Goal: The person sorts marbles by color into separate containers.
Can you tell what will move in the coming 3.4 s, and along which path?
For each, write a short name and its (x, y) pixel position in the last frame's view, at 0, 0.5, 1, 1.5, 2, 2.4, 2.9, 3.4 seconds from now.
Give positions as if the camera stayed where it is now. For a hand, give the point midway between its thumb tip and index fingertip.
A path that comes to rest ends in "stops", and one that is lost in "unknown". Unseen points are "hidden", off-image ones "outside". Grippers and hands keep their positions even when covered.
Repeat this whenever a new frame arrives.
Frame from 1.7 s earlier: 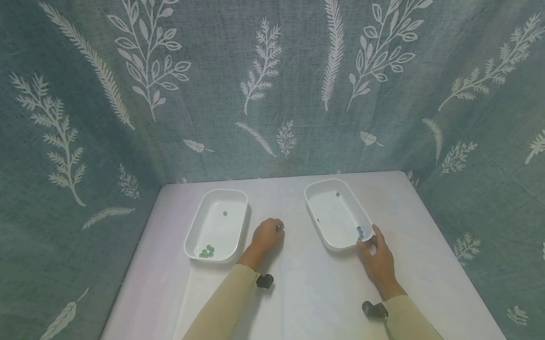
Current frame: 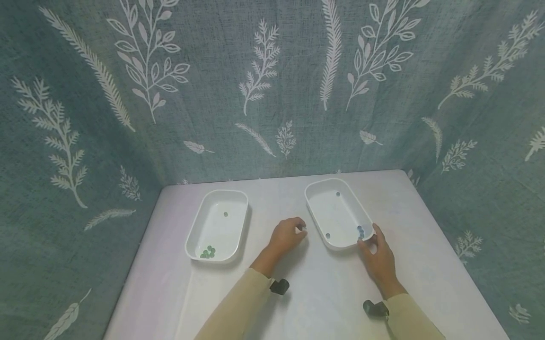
blue glass marble: (303, 229) (314, 231) (323, 234) (329, 237) (330, 239) (334, 240) hidden hidden
left hand: (299, 228) (309, 230) (318, 233) (323, 236) stops

